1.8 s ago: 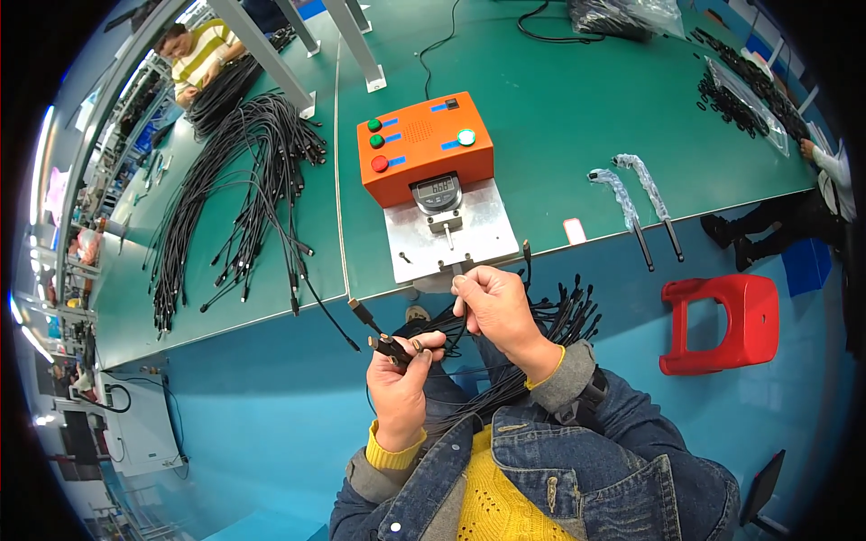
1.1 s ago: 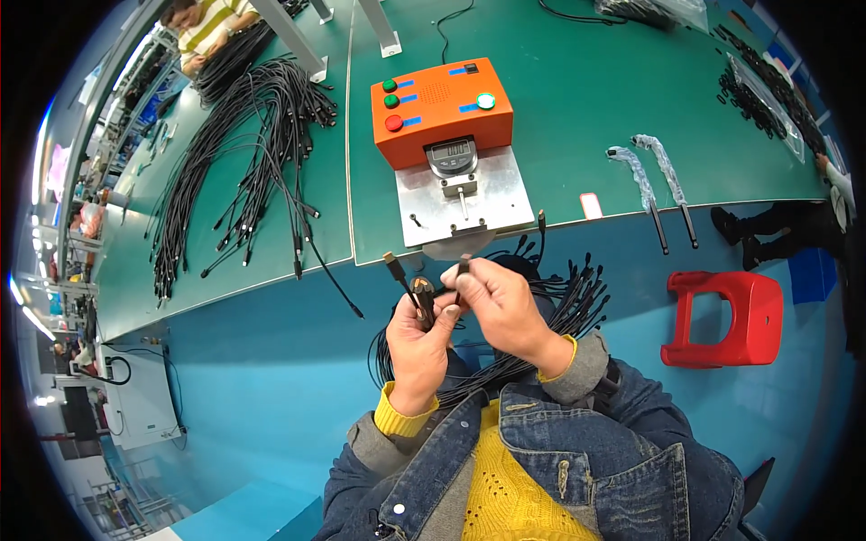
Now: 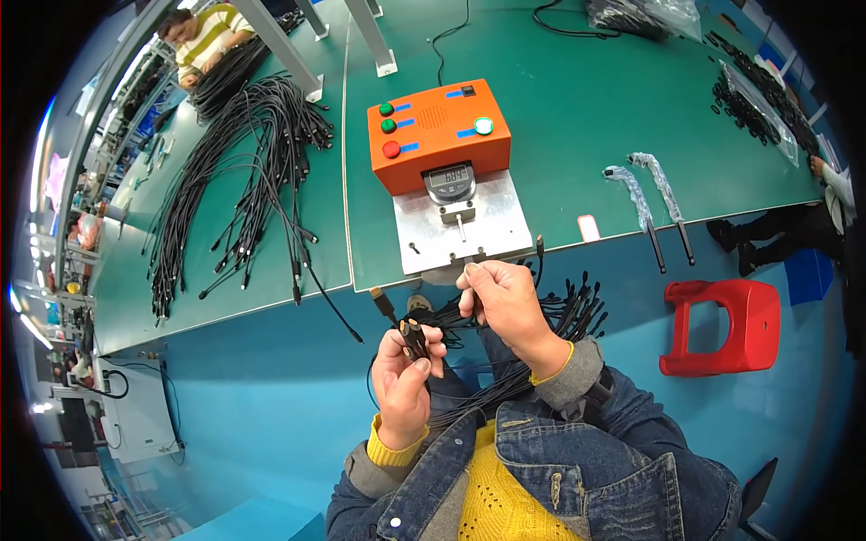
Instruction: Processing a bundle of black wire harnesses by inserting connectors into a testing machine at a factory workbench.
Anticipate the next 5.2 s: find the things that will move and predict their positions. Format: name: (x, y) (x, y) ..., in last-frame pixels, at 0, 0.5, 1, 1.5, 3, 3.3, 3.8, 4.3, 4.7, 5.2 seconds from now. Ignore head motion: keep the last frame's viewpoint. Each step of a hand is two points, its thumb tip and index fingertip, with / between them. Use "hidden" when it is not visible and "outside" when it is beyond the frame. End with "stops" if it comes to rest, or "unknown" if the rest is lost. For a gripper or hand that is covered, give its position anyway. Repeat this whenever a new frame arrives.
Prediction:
small bunch of black cables: (410, 338) (411, 329) (415, 335) (413, 323) hidden (414, 319) (414, 319) (414, 320) (423, 307) (419, 308)

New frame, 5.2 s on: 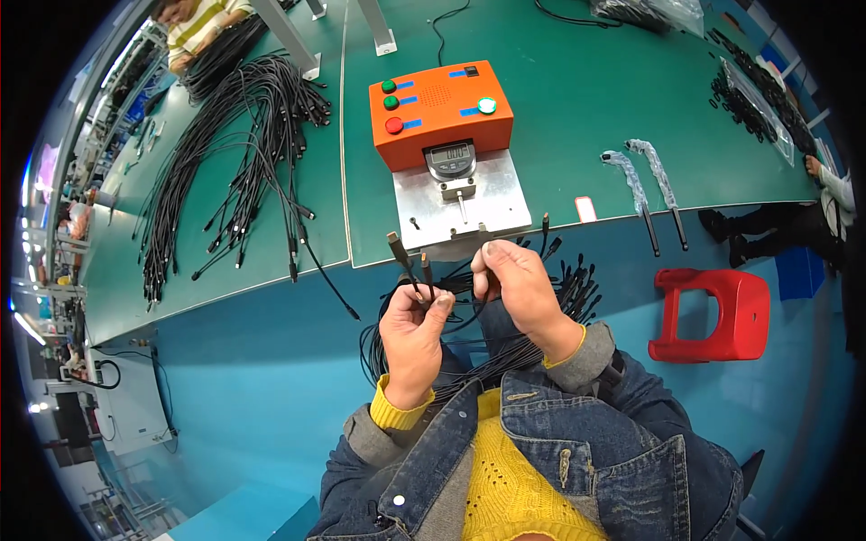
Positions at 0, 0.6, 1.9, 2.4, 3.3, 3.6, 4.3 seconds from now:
right hand: (484, 254)/(473, 275) (474, 250)/(466, 275) (499, 287)/(517, 297) (470, 262)/(454, 263) (478, 249)/(457, 262) stops

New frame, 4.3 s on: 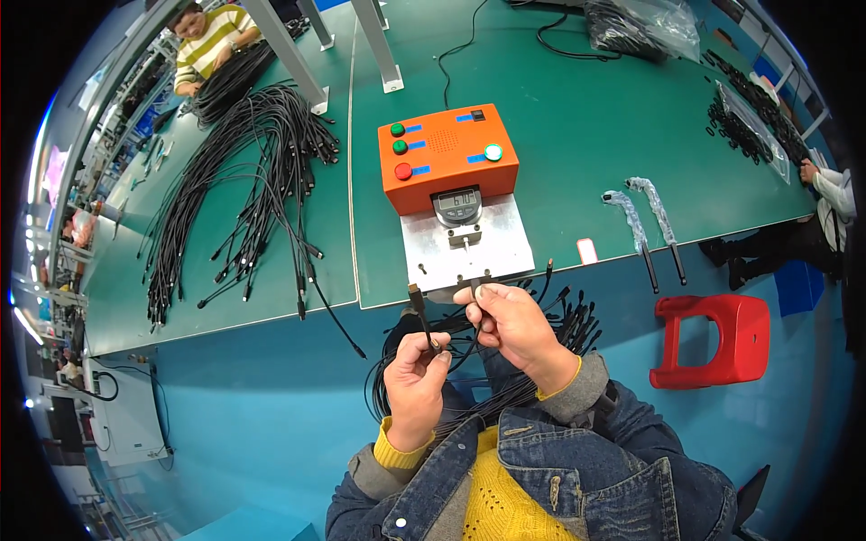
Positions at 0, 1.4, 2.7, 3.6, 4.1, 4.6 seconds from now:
large bundle of black cables: (487, 404) (487, 404) (487, 404) (487, 404) (487, 404) (415, 429)
black cable with connector: (425, 325) (416, 322) (427, 334) (483, 333) stops
left hand: (447, 354)/(444, 340) (444, 344)/(441, 346) (434, 352)/(444, 346) (468, 369)/(471, 367) (350, 393)/(350, 392) (393, 401)/(379, 404)
right hand: (480, 290)/(460, 300) (480, 292)/(469, 310) (478, 296)/(469, 316) (485, 324)/(466, 334) (486, 300)/(472, 316) (482, 296)/(470, 310)

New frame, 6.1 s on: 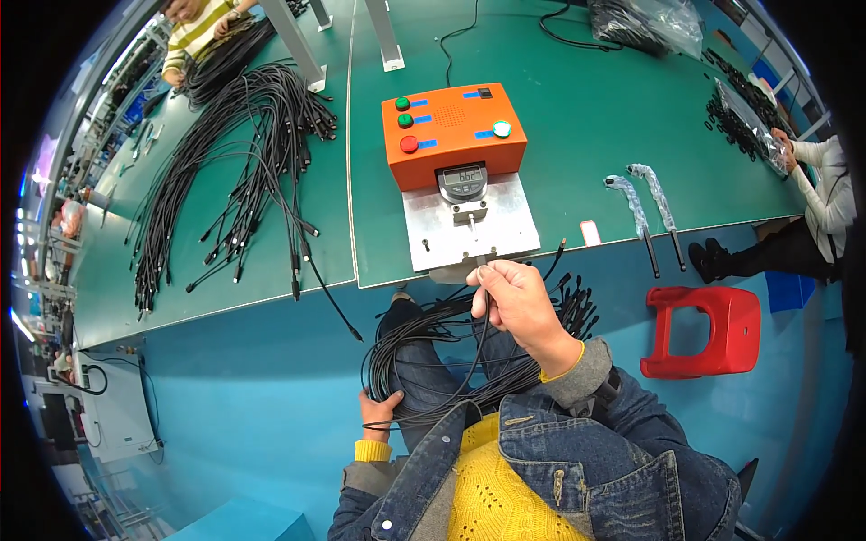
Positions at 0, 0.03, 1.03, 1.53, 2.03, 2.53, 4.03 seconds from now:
large bundle of black cables: (399, 403) (399, 403) (411, 423) (425, 429) (425, 463) (530, 522) (591, 530)
left hand: (400, 392)/(368, 386) (401, 393)/(369, 386) (380, 388)/(388, 385) (382, 383)/(391, 382) (376, 390)/(398, 381) (396, 370)/(434, 363) (405, 370)/(424, 371)

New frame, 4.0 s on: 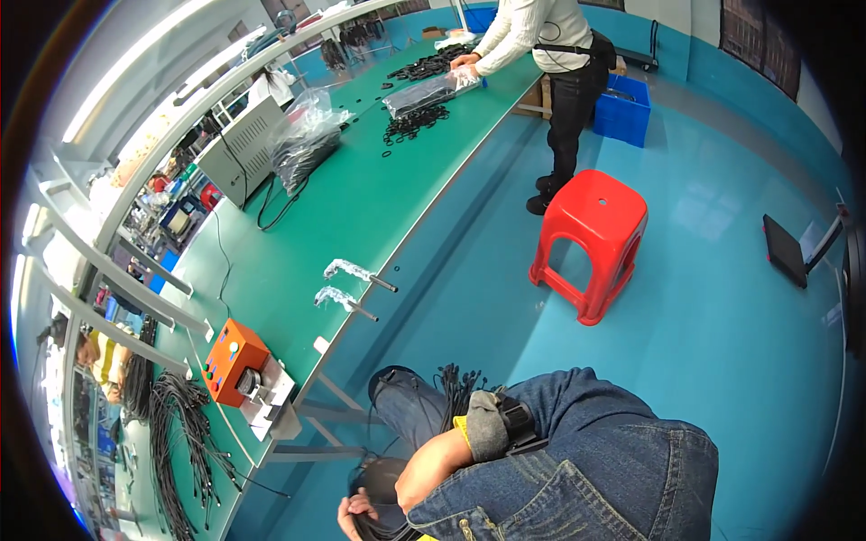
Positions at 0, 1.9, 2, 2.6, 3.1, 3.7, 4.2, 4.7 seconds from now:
large bundle of black cables: (379, 527) hidden hidden outside (381, 526) (311, 525) (265, 513) (263, 497)
left hand: (339, 500)/(353, 492) (356, 444)/(296, 377) (367, 382)/(332, 333) (381, 523)/(381, 502) (375, 500)/(387, 509) (323, 513)/(325, 505) outside/(290, 529) (287, 532)/(288, 525)

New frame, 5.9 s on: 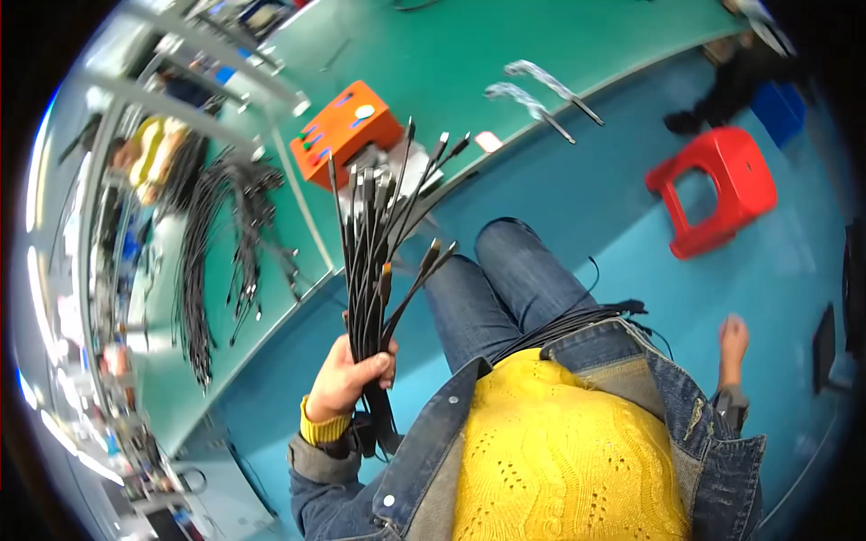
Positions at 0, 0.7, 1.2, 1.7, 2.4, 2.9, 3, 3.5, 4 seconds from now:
large bundle of black cables: (368, 352) (323, 362) (378, 338) (290, 336) (320, 307) (330, 304) stops
black cable with connector: hidden hidden (358, 280) (400, 291) (460, 268) (450, 260) stops
left hand: (391, 355)/(395, 343) (363, 360)/(363, 356) (392, 327)/(399, 322) (293, 324)/(303, 323) (313, 302)/(322, 291) (328, 297)/(336, 290) (329, 297)/(336, 291) (339, 295)/(343, 293) (349, 292)/(347, 290)
right hand: (737, 330)/(735, 330) (307, 352)/(304, 331) (363, 296)/(360, 298) (372, 236)/(368, 249) (427, 219)/(430, 236) (420, 212)/(420, 230) (418, 210)/(417, 227) (421, 215)/(421, 232) (419, 215)/(422, 234)

